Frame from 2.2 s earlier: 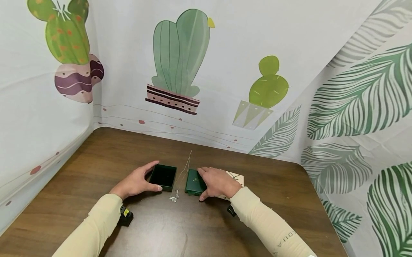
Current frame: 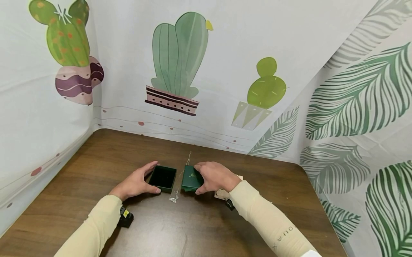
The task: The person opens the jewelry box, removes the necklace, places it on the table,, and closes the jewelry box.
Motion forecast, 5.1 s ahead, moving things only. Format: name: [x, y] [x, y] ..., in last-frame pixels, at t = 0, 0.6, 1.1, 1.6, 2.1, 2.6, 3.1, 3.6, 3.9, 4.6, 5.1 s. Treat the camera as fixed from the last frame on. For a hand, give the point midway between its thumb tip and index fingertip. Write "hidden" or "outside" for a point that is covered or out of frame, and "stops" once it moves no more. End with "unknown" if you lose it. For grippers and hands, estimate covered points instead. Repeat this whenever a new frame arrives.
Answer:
green jewelry box lid: [192, 178] [188, 177] [182, 178] [178, 177] [172, 177] [168, 176] [163, 176] [160, 176] stops
right hand: [197, 182] [191, 181] [187, 180] [183, 181] [177, 181] [172, 179] [167, 179] [164, 179] stops

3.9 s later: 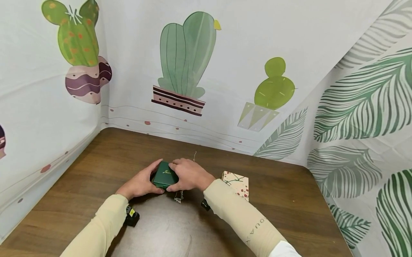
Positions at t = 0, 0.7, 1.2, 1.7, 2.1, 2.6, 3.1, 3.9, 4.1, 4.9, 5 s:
green jewelry box lid: [165, 176] [165, 176] [165, 176] [165, 177] [165, 177] [165, 178] [166, 178] [166, 178] [167, 178] [173, 179] [173, 179]

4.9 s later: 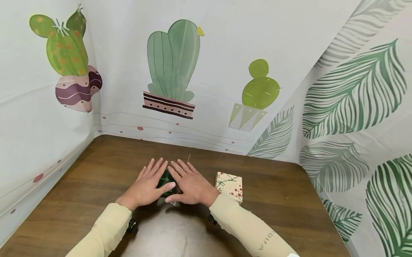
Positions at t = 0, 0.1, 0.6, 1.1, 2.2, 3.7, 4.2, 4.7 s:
cream floral box lid: [229, 186] [229, 186] [229, 186] [229, 186] [229, 186] [217, 187] stops

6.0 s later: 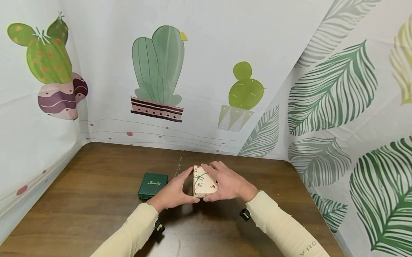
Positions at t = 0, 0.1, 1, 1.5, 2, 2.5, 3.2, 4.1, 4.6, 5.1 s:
cream floral box lid: [206, 181] [205, 179] [205, 173] stops
right hand: [204, 182] [204, 181] [203, 176] stops

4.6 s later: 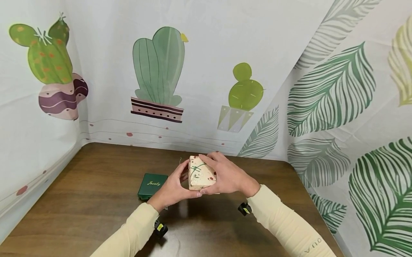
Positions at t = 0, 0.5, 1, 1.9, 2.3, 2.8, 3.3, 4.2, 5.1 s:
cream floral box lid: [203, 172] [203, 172] [204, 172] [208, 174] [211, 175] [215, 176] [219, 176] [227, 178] [236, 180]
left hand: [198, 175] [198, 176] [198, 177] [195, 180] [195, 180] [194, 180] [194, 181] stops
right hand: [202, 174] [202, 174] [203, 175] [207, 176] [210, 177] [215, 178] [218, 178] [226, 180] [234, 182]

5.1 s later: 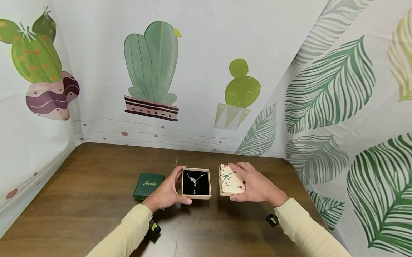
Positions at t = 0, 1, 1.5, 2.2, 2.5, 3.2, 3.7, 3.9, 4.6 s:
cream floral box lid: [233, 179] [240, 180] stops

